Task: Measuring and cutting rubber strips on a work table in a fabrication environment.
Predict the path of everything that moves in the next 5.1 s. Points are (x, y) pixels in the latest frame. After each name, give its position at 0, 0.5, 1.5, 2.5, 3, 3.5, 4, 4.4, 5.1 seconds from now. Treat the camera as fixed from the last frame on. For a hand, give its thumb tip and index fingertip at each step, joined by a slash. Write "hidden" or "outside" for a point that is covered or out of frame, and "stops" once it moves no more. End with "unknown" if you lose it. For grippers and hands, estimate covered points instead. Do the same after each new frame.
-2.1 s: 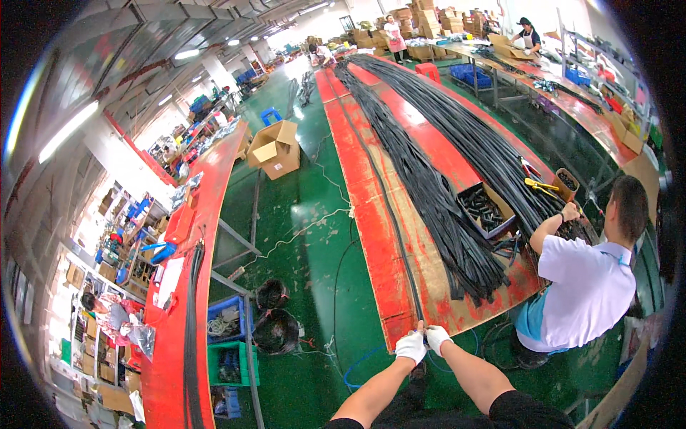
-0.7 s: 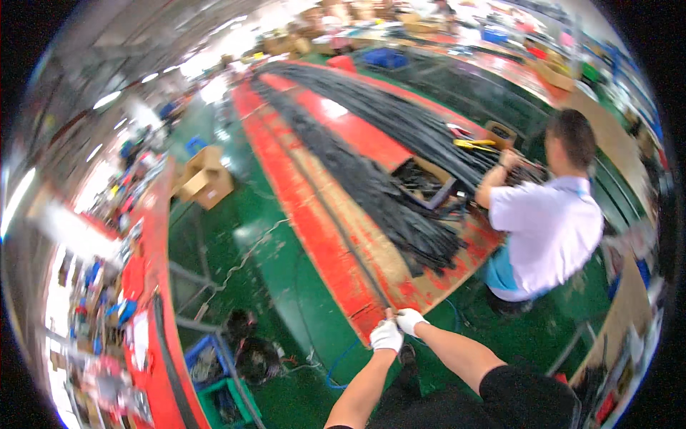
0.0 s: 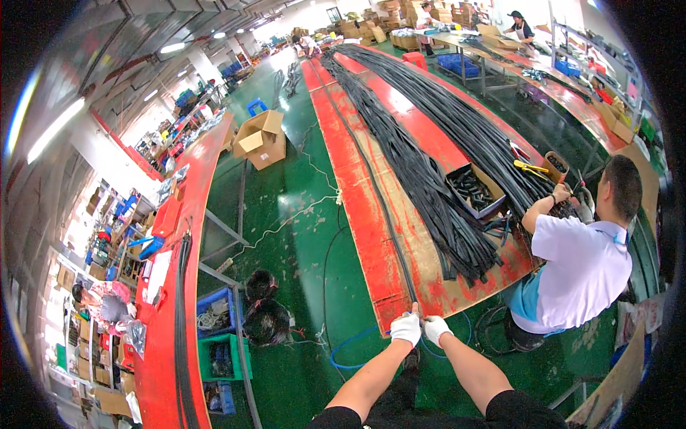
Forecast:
long black rubber strip: (382, 197) (376, 201) (389, 211) (382, 201) (381, 200) (380, 201) (383, 203) stops
thin metal pull wire: (420, 326) (421, 358) (427, 344) (422, 332) (421, 334) (421, 332) (422, 329) (415, 345) (416, 344)
left hand: (416, 323)/(413, 303) (412, 329)/(411, 310) (420, 338)/(420, 314) (417, 329)/(415, 308) (415, 332)/(413, 309) (415, 327)/(413, 309) (418, 328)/(416, 310) (407, 327)/(407, 311) (407, 333)/(408, 316)
right hand: (419, 322)/(418, 324) (423, 368)/(420, 371) (429, 345)/(424, 352) (423, 334)/(419, 336) (420, 336)/(417, 336) (420, 333)/(417, 335) (422, 328)/(419, 330) (417, 351)/(413, 353) (415, 349)/(411, 352)

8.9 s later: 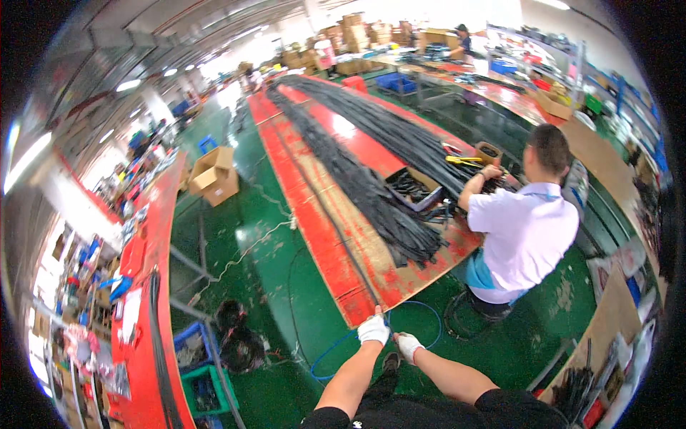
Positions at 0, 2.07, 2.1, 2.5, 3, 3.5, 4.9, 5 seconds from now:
long black rubber strip: (327, 212) (321, 200) stops
thin metal pull wire: (391, 332) (380, 320) (378, 322) (389, 341) (388, 342) (388, 343) (385, 321) (387, 323)
left hand: (384, 323)/(376, 306) (362, 307)/(358, 291) (366, 311)/(360, 293) (369, 313)/(362, 292) (369, 313)/(360, 292) (368, 310)/(361, 293) (370, 298)/(361, 281) (370, 298)/(362, 282)
right hand: (393, 334)/(391, 339) (376, 321)/(374, 326) (379, 321)/(377, 326) (378, 318)/(375, 321) (376, 319)/(373, 323) (374, 317)/(373, 320) (375, 298)/(371, 301) (376, 299)/(373, 302)

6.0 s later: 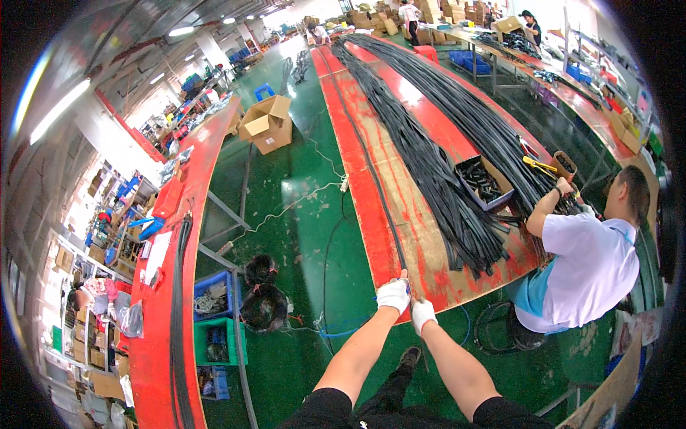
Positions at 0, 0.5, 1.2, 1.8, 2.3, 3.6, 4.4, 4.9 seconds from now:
long black rubber strip: (374, 174) (375, 176) (379, 186) (383, 183) (379, 176) (383, 175) (387, 176) (390, 177)
thin metal pull wire: (418, 331) (418, 338) (426, 349) (428, 342) (432, 333) (448, 325) (444, 331) (441, 334)
left hand: (404, 289)/(403, 271) (405, 292)/(405, 275) (413, 316)/(415, 296) (419, 311)/(418, 293) (420, 309)/(420, 292) (432, 304)/(432, 281) stops
right hand: (412, 298)/(409, 302) (414, 308)/(411, 314) (426, 342)/(423, 346) (428, 335)/(424, 340) (431, 330)/(428, 336) (444, 316)/(441, 323) (440, 320)/(437, 328) (438, 328)/(434, 334)

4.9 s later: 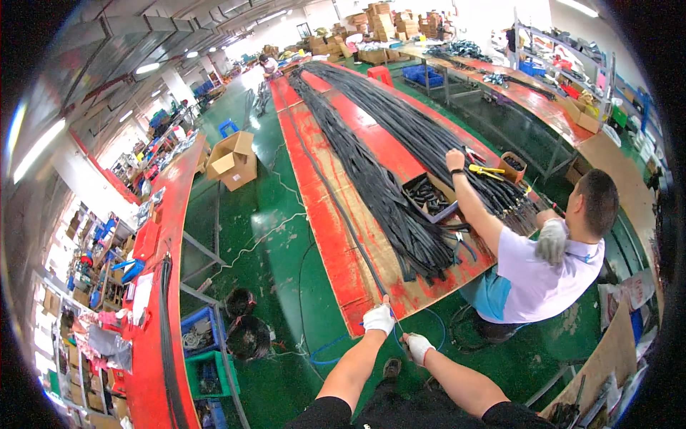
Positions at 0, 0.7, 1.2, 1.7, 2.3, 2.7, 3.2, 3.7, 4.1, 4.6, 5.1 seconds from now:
long black rubber strip: (338, 207) (336, 211) (337, 213) (337, 209) (335, 209) (334, 209) (335, 209) (333, 210) (333, 210) (332, 209) (327, 198)
thin metal pull wire: (406, 339) (405, 343) (405, 342) (404, 342) (401, 342) (401, 343) (402, 343) (400, 343) (400, 343) (400, 343) (392, 331)
left hand: (391, 314)/(386, 296) (390, 319)/(384, 300) (388, 320)/(384, 300) (391, 319)/(384, 300) (387, 317)/(382, 300) (384, 318)/(382, 302) (387, 319)/(384, 300) (383, 320)/(381, 301) (383, 319)/(381, 300) (382, 319)/(380, 301) (373, 305)/(370, 287)
right hand: (402, 333)/(399, 340) (402, 338)/(400, 345) (402, 337)/(400, 343) (401, 337)/(400, 344) (400, 337)/(397, 345) (399, 339)/(397, 346) (400, 338)/(398, 345) (397, 339)/(395, 346) (397, 338)/(395, 345) (397, 340)/(395, 346) (387, 324)/(386, 331)

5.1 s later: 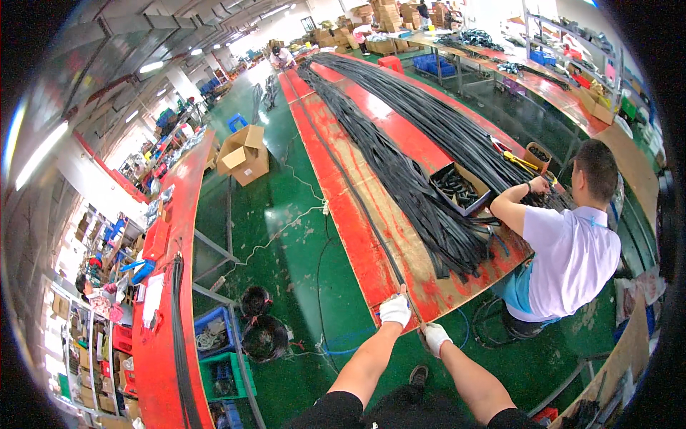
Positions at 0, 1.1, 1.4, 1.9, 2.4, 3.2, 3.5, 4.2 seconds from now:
long black rubber strip: (355, 190) (362, 196) (363, 195) (363, 197) (367, 198) (360, 205) (363, 209) (371, 209)
thin metal pull wire: (424, 331) (428, 332) (427, 331) (426, 330) (426, 321) (425, 335) (429, 343) (440, 364)
right hand: (420, 324)/(418, 332) (424, 325)/(421, 333) (424, 325)/(421, 333) (423, 323)/(420, 330) (423, 312)/(419, 316) (428, 335)/(424, 341) (429, 343)/(425, 351) (459, 406)/(457, 415)

